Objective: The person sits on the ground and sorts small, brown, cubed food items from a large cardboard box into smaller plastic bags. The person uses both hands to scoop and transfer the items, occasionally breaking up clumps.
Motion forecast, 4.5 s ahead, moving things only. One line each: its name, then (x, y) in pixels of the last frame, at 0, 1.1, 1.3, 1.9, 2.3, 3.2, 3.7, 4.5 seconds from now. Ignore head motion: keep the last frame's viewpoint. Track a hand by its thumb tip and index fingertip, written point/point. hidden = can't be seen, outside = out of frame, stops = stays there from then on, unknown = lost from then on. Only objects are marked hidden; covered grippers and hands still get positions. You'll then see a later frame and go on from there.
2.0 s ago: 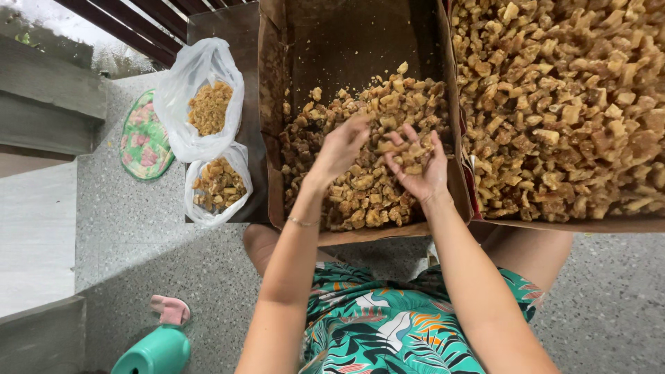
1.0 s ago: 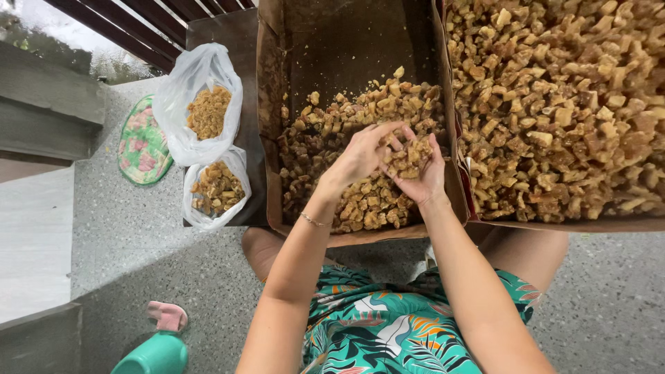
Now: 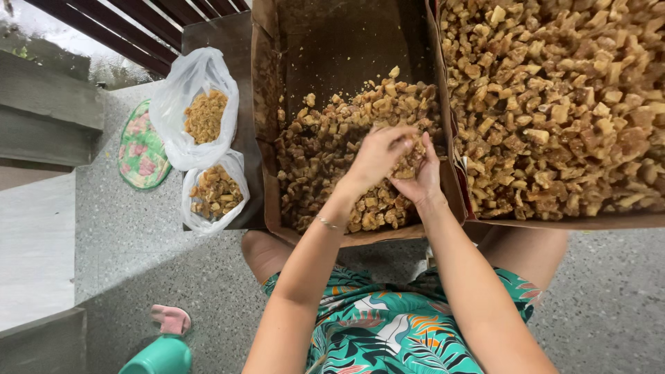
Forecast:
handful of brown food cubes: (409, 159) (410, 158) (408, 160) (568, 37) hidden hidden hidden hidden
handful of brown food cubes: hidden hidden hidden hidden hidden (390, 154) (405, 160) (402, 161)
left hand: (412, 145)/(417, 132) (399, 136)/(408, 118) (374, 137)/(375, 124) (390, 192)/(382, 162) (387, 197)/(371, 166) (391, 168)/(400, 141) (356, 130)/(376, 128) (404, 156)/(413, 140)
right hand: (428, 135)/(400, 134) (432, 136)/(403, 133) (430, 131)/(408, 134) (652, 10)/(599, 21) (473, 90)/(465, 95) (420, 135)/(387, 137) (429, 135)/(396, 127) (414, 138)/(390, 136)

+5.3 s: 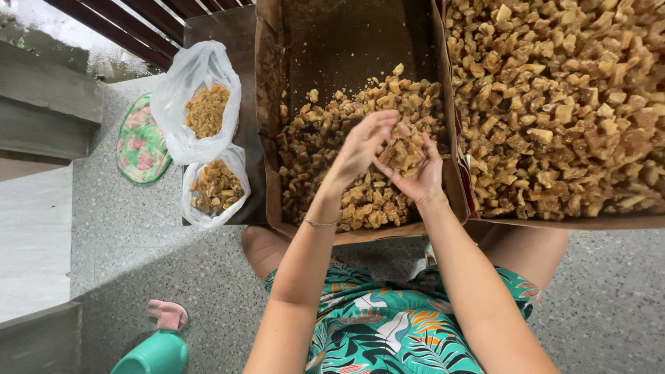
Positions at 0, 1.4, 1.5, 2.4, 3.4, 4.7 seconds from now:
left hand: (385, 128)/(398, 114) (426, 174)/(431, 132) (420, 173)/(419, 137) (380, 174)/(405, 140) (390, 146)/(398, 115) (388, 151)/(391, 140)
right hand: (426, 134)/(399, 126) (461, 111)/(460, 104) (451, 120)/(449, 112) (422, 131)/(390, 129) (426, 133)/(388, 132) (395, 144)/(386, 143)

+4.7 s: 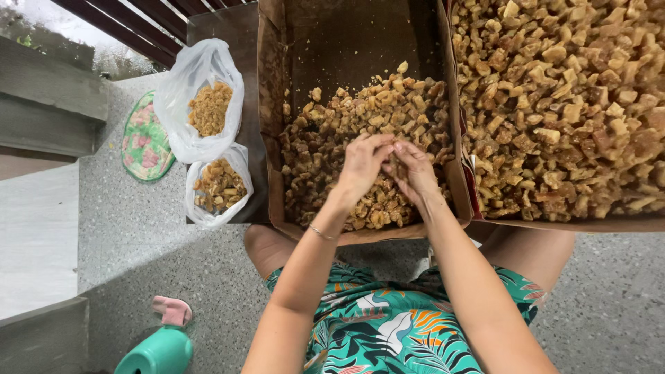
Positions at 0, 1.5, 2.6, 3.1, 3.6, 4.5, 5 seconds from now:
handful of brown food cubes: (397, 166) (412, 152) (408, 154) (613, 63) hidden hidden hidden
left hand: (389, 149)/(393, 138) (406, 178)/(414, 161) (368, 147)/(371, 140) (395, 169)/(397, 151) (431, 167)/(436, 143) (375, 156)/(373, 139) (377, 148)/(378, 137)
right hand: (397, 143)/(388, 142) (427, 133)/(403, 125) (426, 131)/(405, 132) (664, 34)/(624, 48) (517, 80)/(529, 70) (392, 153)/(381, 147) (388, 155)/(383, 148)

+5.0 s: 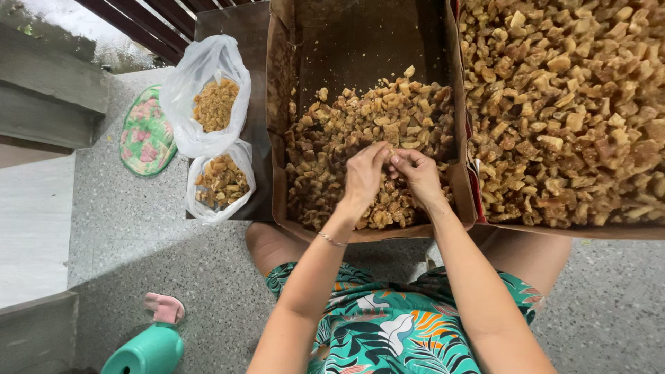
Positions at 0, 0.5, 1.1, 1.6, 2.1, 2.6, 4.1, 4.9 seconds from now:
handful of brown food cubes: (390, 158) (411, 152) (427, 155) (414, 154) (414, 161) (417, 163) (411, 157) (415, 157)
left hand: (384, 151)/(385, 141) (399, 156)/(402, 136) (382, 179)/(368, 160) (385, 175)/(388, 155) (401, 166)/(422, 134) (416, 156)/(426, 136) (402, 134)/(407, 126) (404, 126)/(419, 134)
right hand: (394, 158)/(389, 152) (430, 139)/(412, 138) (450, 136)/(433, 136) (448, 137)/(415, 131) (444, 134)/(408, 131) (437, 134)/(410, 132) (447, 135)/(412, 130) (446, 132)/(403, 128)

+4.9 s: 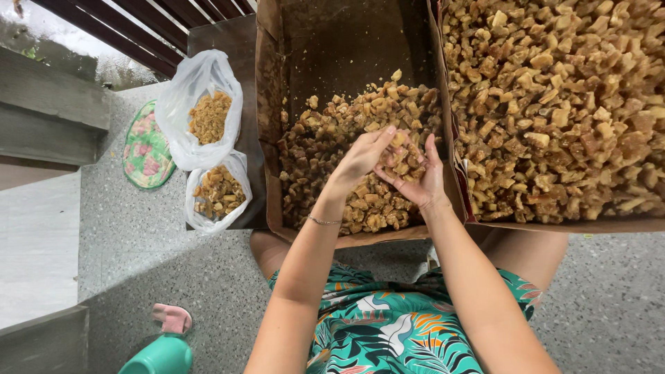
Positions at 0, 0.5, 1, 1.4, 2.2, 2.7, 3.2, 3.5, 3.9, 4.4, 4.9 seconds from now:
left hand: (393, 130)/(408, 136) (377, 139)/(384, 114) (395, 150)/(398, 120) (356, 151)/(364, 137) (371, 169)/(367, 141) (384, 169)/(393, 151) (365, 136)/(381, 136) (353, 136)/(379, 139) (385, 148)/(389, 142) (354, 143)/(373, 138) (376, 136)/(378, 140)
right hand: (435, 134)/(394, 131) (436, 135)/(402, 128) (437, 136)/(399, 129) (445, 137)/(425, 135) (443, 136)/(421, 132) (444, 134)/(409, 125) (437, 135)/(405, 128) (439, 135)/(405, 126) (439, 136)/(406, 127) (441, 135)/(411, 128) (437, 136)/(404, 129)

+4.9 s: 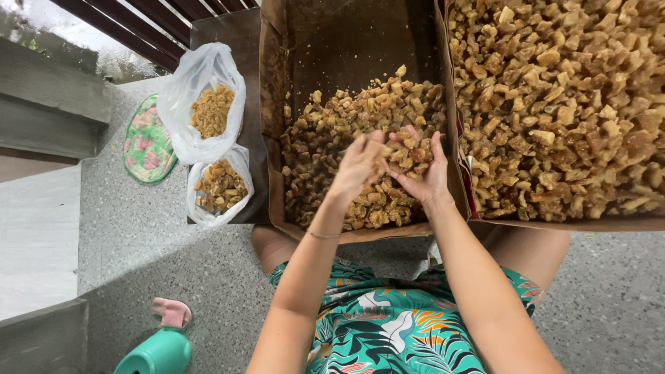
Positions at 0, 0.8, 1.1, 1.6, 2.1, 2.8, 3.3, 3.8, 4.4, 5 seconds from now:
handful of brown food cubes: (410, 154) (412, 153) (412, 152) (409, 154) (410, 154) (417, 158) (411, 155) (414, 155) (482, 116) hidden
left hand: (379, 132)/(381, 137) (372, 142)/(382, 130) (368, 142)/(375, 136) (365, 129)/(375, 125) (355, 140)/(366, 131) (414, 171)/(427, 144) (393, 147)/(395, 138) (385, 140)/(386, 119) (397, 201)/(378, 163) (400, 215)/(395, 179)
right hand: (440, 132)/(407, 126) (444, 132)/(412, 124) (443, 132)/(412, 123) (437, 131)/(408, 125) (436, 132)/(411, 125) (438, 135)/(406, 129) (439, 133)/(409, 125) (440, 134)/(413, 126) (518, 96)/(487, 92) (510, 66)/(489, 74)

